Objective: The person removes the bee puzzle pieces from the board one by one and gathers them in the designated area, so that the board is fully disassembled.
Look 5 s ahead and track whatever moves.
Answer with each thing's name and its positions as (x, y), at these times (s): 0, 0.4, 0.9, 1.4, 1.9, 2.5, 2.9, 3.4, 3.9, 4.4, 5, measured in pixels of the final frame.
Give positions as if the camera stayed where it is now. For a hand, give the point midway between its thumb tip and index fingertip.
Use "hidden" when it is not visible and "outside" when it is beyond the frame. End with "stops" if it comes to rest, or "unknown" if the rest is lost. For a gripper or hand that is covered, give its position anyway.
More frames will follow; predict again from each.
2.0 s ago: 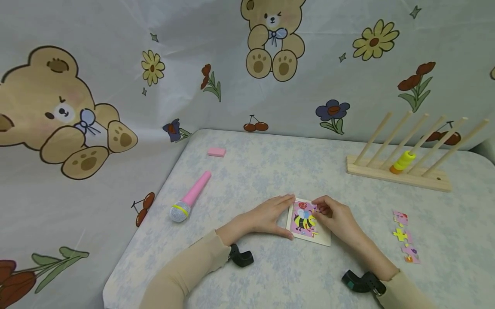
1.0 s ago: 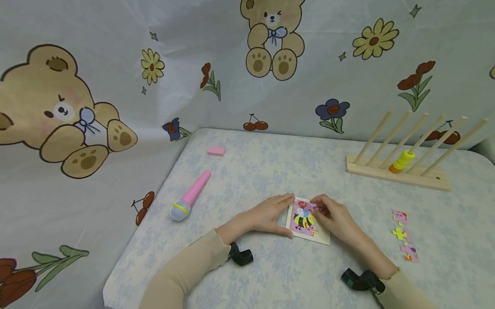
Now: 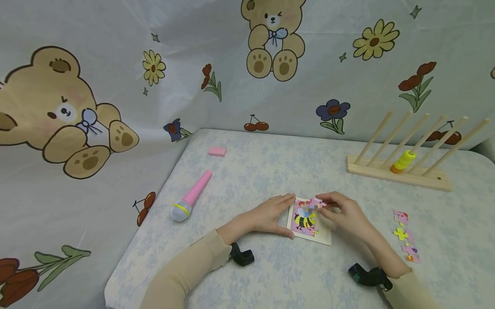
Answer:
pink puzzle piece with wing tip: (316, 203) (361, 197) (378, 211) stops
right hand: (323, 205) (370, 200) (384, 212) (374, 209) (312, 219) stops

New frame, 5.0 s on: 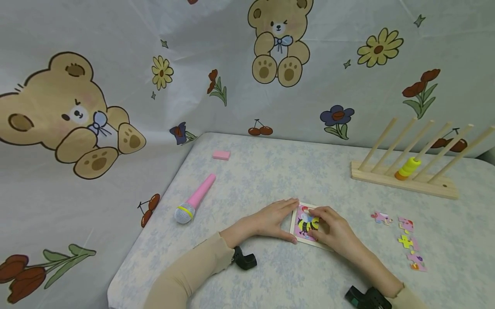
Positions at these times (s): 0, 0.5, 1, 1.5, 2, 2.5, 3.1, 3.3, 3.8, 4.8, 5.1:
yellow striped bee body puzzle piece: (312, 223) (313, 222) (312, 222) (312, 222) (312, 221) (312, 219) (347, 208) (363, 209) (363, 208) (309, 217) (309, 221)
pink bee tail puzzle piece: (302, 221) (302, 221) (302, 221) (302, 221) (302, 220) (302, 219) (336, 206) (351, 206) (351, 205) (300, 215) (300, 219)
right hand: (313, 223) (312, 223) (312, 223) (312, 223) (311, 223) (312, 222) (348, 210) (364, 211) (364, 210) (310, 218) (310, 223)

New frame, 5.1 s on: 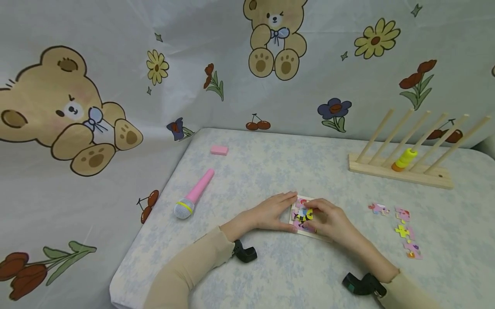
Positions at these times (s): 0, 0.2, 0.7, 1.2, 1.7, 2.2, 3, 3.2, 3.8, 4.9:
yellow striped bee body puzzle piece: (307, 214) (308, 214) (309, 216) (309, 216) (310, 217) (310, 218) (309, 218) (309, 216) (310, 218) (385, 227)
right hand: (308, 216) (308, 217) (308, 217) (309, 218) (310, 220) (310, 221) (309, 221) (309, 220) (310, 220) (384, 227)

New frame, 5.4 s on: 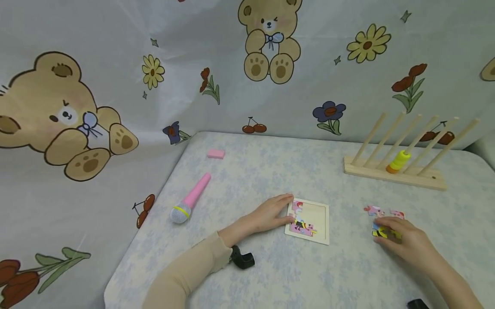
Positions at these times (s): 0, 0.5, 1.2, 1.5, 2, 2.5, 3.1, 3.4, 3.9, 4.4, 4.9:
right hand: (379, 232) (345, 222) (312, 226) (311, 228) (310, 227) (309, 227) (310, 228) (310, 229) (312, 226) (314, 228) (317, 229)

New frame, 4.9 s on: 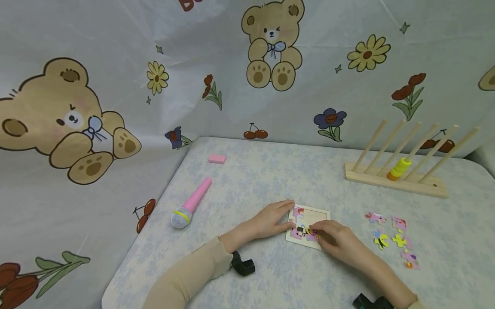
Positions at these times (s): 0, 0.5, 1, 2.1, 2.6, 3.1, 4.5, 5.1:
pink puzzle piece with bee legs: (310, 233) (310, 233) (310, 233) (359, 236) (378, 252) (378, 253) (384, 261) (384, 261)
right hand: (318, 235) (318, 234) (318, 234) (369, 239) (386, 254) (386, 256) (364, 239) (306, 215)

